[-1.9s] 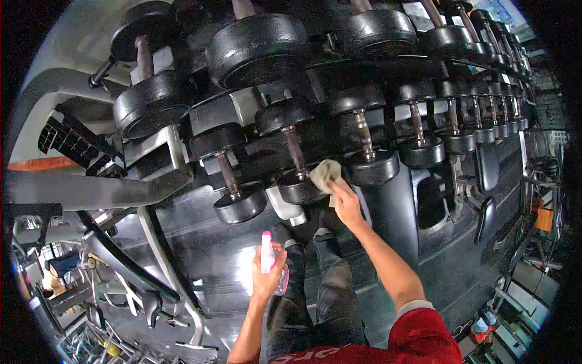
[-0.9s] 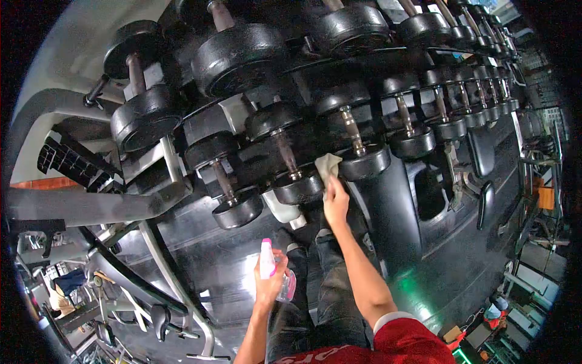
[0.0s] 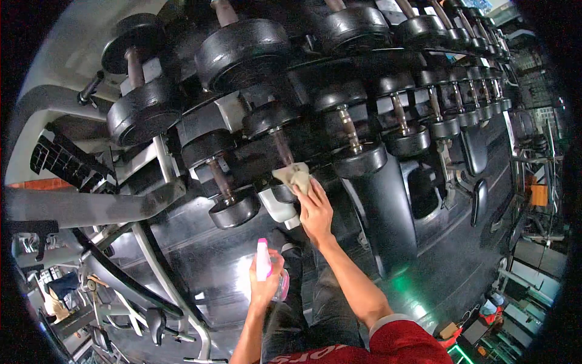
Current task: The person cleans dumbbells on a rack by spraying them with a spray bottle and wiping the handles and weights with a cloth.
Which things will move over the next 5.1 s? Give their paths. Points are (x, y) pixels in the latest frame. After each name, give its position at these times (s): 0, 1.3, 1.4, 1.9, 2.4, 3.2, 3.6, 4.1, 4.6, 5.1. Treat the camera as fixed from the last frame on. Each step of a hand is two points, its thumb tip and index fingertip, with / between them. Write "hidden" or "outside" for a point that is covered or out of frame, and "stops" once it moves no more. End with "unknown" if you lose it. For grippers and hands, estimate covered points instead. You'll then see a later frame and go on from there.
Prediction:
pink and white spray bottle: (271, 270) (276, 268) (278, 269) (300, 266) (292, 273) (276, 274) (272, 273) (271, 278) (269, 280) (267, 283)
beige cleaning cloth: (294, 177) (316, 173) (324, 169) (332, 207) hidden hidden (313, 209) (283, 205) (336, 200) (319, 206)
left hand: (281, 260)/(275, 254) (286, 257)/(280, 253) (288, 258)/(281, 253) (314, 256)/(307, 249) (303, 267)/(300, 262) (289, 270)/(285, 263) (284, 269)/(281, 263) (283, 273)/(279, 267) (282, 276)/(279, 269) (279, 281)/(269, 269)
right hand: (305, 198)/(298, 186) (329, 187)/(326, 179) (331, 180)/(332, 173) (342, 203)/(337, 196) (309, 184)/(307, 180) (306, 185)/(307, 181) (324, 208)/(320, 202) (288, 201)/(284, 193) (344, 204)/(340, 196) (328, 208)/(325, 198)

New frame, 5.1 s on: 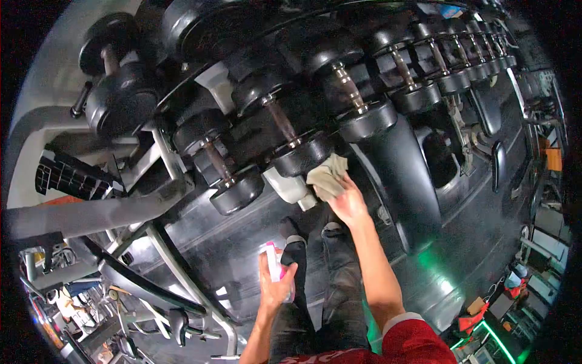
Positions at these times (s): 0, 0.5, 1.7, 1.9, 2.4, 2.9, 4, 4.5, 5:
pink and white spray bottle: (277, 270) (285, 252) (281, 256) (275, 256) (278, 262) (273, 263) (268, 262) (259, 259) (264, 266)
beige cleaning cloth: (328, 177) (355, 203) (281, 193) (294, 205) (284, 174) (305, 184) (282, 181) (295, 200) (292, 185)
left hand: (291, 266)/(279, 254) (295, 240)/(291, 238) (291, 252)/(286, 249) (285, 252)/(281, 249) (290, 259)/(285, 255) (284, 258)/(279, 255) (278, 257)/(274, 253) (270, 255)/(265, 250) (274, 262)/(269, 258)
right hand: (338, 177)/(334, 166) (365, 210)/(361, 194) (290, 203)/(280, 197) (298, 217)/(294, 211) (287, 182)/(283, 172) (304, 196)/(303, 187) (286, 196)/(283, 189) (296, 215)/(290, 208) (276, 198)/(267, 192)

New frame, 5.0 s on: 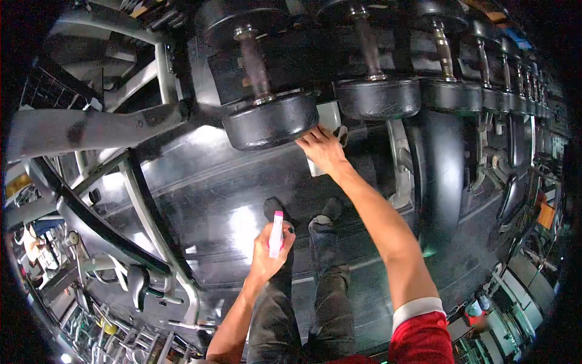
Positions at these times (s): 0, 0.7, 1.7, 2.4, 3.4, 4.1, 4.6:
pink and white spray bottle: (276, 241) (293, 250) (283, 255) (292, 269) (364, 348) outside hidden
beige cleaning cloth: (335, 136) (323, 116) (335, 134) (328, 137) (422, 254) (521, 244) (555, 178)
left hand: (292, 238)/(286, 231) (311, 247)/(305, 238) (301, 245)/(295, 239) (305, 257)/(299, 252) (384, 345)/(374, 336) outside unknown
right hand: (307, 148)/(297, 137) (328, 135)/(317, 120) (336, 155)/(338, 143) (337, 150)/(335, 141) (449, 241)/(426, 237) (540, 229)/(528, 222) unknown

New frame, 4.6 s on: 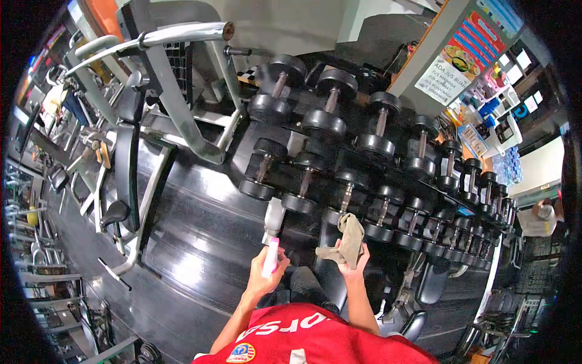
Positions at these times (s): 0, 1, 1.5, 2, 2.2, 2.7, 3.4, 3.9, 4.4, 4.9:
pink and white spray bottle: (270, 262) (340, 136) (370, 106) (374, 107) (368, 114) (357, 116) (361, 120) (356, 114) (360, 116) (362, 119)
beige cleaning cloth: (346, 242) (387, 183) (410, 159) (416, 126) (413, 92) (402, 108) (376, 103) (400, 101) (383, 105) (371, 98)
left hand: (287, 260)/(282, 252) (357, 137)/(353, 133) (386, 104)/(381, 104) (388, 108)/(384, 108) (383, 113)/(379, 113) (372, 117)/(370, 115) (373, 122)/(370, 119) (368, 118)/(366, 115) (374, 121)/(371, 119) (374, 124)/(372, 121)
right hand: (364, 241)/(355, 232) (398, 190)/(394, 176) (421, 165)/(416, 153) (426, 126)/(422, 124) (403, 102)/(406, 98) (402, 114)/(403, 114) (361, 106)/(362, 105) (400, 109)/(400, 106) (387, 104)/(385, 105) (376, 99)/(375, 101)

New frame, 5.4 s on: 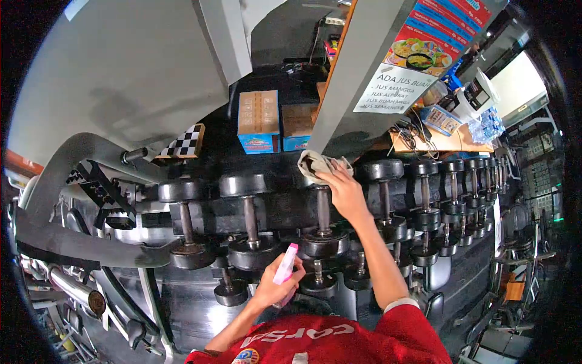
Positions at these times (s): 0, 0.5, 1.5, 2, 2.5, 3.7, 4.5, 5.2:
pink and white spray bottle: (285, 274) (269, 277) (267, 284) (265, 283) (289, 273) (279, 278) (269, 285) (269, 289)
beige cleaning cloth: (320, 167) (346, 185) (332, 198) (300, 201) (376, 217) (298, 206) (352, 211) (310, 236)
left hand: (304, 273)/(301, 265) (285, 273)/(281, 265) (282, 279)/(278, 272) (281, 279)/(277, 272) (308, 264)/(304, 261) (297, 271)/(292, 265) (286, 280)/(281, 274) (286, 285)/(281, 277)
right hand: (332, 180)/(322, 174) (348, 187)/(352, 181) (348, 192)/(342, 185) (315, 190)/(302, 187) (393, 219)/(386, 206) (309, 225)/(309, 220) (349, 218)/(351, 217) (324, 248)/(318, 242)

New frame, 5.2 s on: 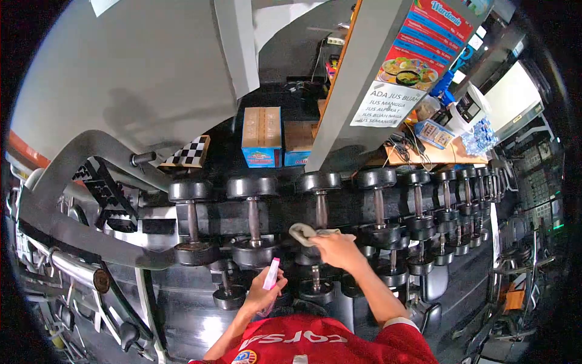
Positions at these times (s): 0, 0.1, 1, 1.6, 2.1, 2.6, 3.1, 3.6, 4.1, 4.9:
pink and white spray bottle: (269, 285) (272, 285) (271, 299) (270, 302) (261, 305) (260, 307) (261, 306) (267, 304) (267, 304) (264, 312)
beige cleaning cloth: (309, 235) (306, 237) (344, 239) (318, 247) (309, 248) (344, 249) (323, 259) (316, 276) (315, 270) (304, 260)
left hand: (285, 281)/(282, 274) (288, 281)/(283, 274) (287, 296)/(283, 287) (286, 299)/(283, 292) (275, 299)/(272, 292) (274, 301)/(270, 294) (274, 301)/(271, 293) (281, 300)/(278, 292) (281, 299)/(277, 291) (280, 308)/(275, 299)
right hand: (322, 246)/(316, 241) (310, 247)/(304, 242) (344, 254)/(344, 247) (305, 263)/(300, 258) (306, 264)/(298, 262) (348, 251)/(350, 245) (337, 251)/(338, 246) (328, 273)/(326, 265) (326, 271)/(325, 261) (310, 256)/(302, 250)

